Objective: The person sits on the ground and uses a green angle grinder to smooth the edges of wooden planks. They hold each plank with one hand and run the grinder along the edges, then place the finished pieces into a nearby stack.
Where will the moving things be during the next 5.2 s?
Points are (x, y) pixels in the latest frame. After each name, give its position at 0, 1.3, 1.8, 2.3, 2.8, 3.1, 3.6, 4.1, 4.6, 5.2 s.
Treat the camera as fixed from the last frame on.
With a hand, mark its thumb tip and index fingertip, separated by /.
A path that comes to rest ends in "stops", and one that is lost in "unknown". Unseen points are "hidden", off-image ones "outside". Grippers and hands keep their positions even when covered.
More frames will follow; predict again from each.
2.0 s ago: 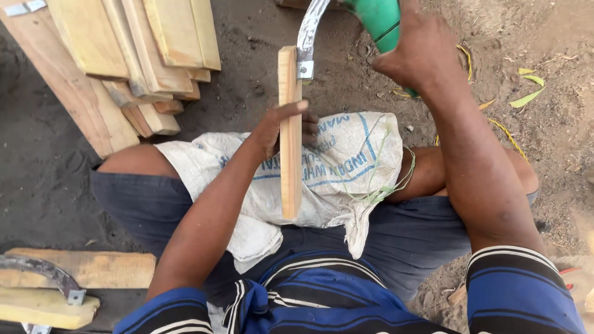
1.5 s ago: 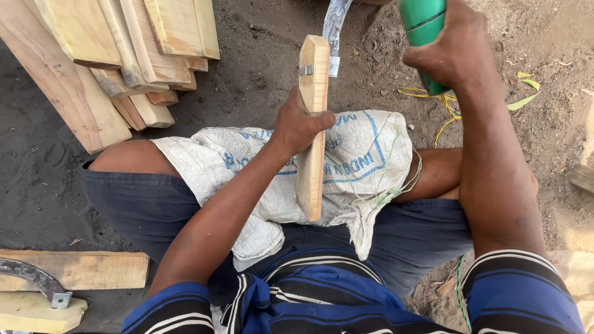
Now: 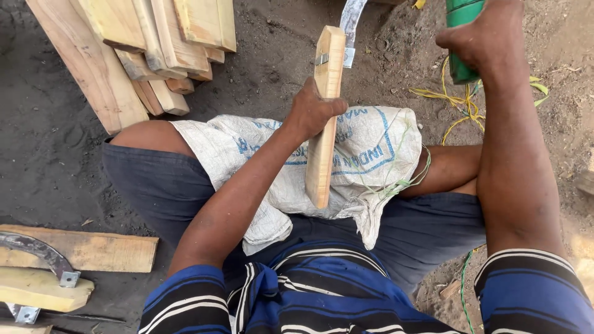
green angle grinder: (464, 17) (398, 24) (377, 19) outside (450, 0) (426, 7) (427, 12) (403, 40) (402, 43) (409, 25)
wooden plank with curved metal blade: (325, 113) (314, 122) (316, 119) (327, 126) (332, 128) (326, 127) (318, 126) (311, 117) (310, 118) (325, 129)
left hand: (343, 106)/(325, 89) (333, 106)/(320, 91) (334, 100)/(328, 91) (351, 94)/(337, 89) (350, 104)/(337, 101) (340, 101)/(337, 103) (331, 101)/(333, 109) (324, 93)/(328, 104) (321, 91)/(328, 104) (332, 96)/(336, 109)
right hand: (436, 42)/(473, 2) (403, 77)/(428, 34) (394, 74)/(414, 35) (433, 60)/(468, 20) (432, 63)/(465, 8) (419, 69)/(447, 12) (414, 76)/(437, 24) (405, 93)/(416, 36) (405, 95)/(416, 41) (404, 85)/(424, 22)

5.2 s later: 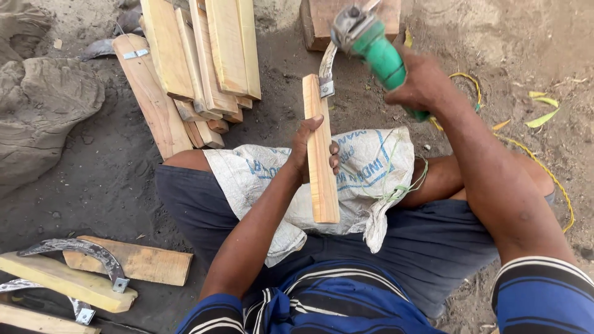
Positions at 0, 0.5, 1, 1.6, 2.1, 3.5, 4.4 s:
green angle grinder: (379, 54) (379, 48) (390, 41) (374, 40) (407, 33) (350, 57) (356, 57)
wooden plank with curved metal blade: (320, 147) (325, 152) (331, 155) (326, 160) (323, 163) (191, 57) (206, 33)
left hand: (318, 117)/(332, 131) (319, 122)/(337, 136) (324, 119)/(343, 132) (319, 125)/(335, 137) (317, 127)/(331, 139) (123, 71)/(133, 25) (138, 31)/outside
right hand: (388, 101)/(394, 50) (386, 96)/(396, 46) (392, 85)/(411, 40) (384, 86)/(397, 41) (405, 80)/(422, 47) (359, 100)/(357, 65) (360, 99)/(360, 73)

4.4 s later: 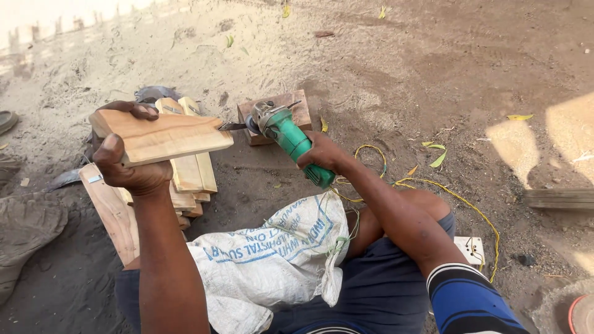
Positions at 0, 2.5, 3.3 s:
green angle grinder: (290, 137) (334, 100) (313, 113)
wooden plank with curved metal blade: (167, 135) (173, 153) (251, 150)
left hand: (115, 141)/(128, 107) (90, 161)/(118, 146) (223, 161)/(233, 161)
right hand: (300, 166)/(296, 147) (336, 127)/(341, 105) (323, 139)/(320, 108)

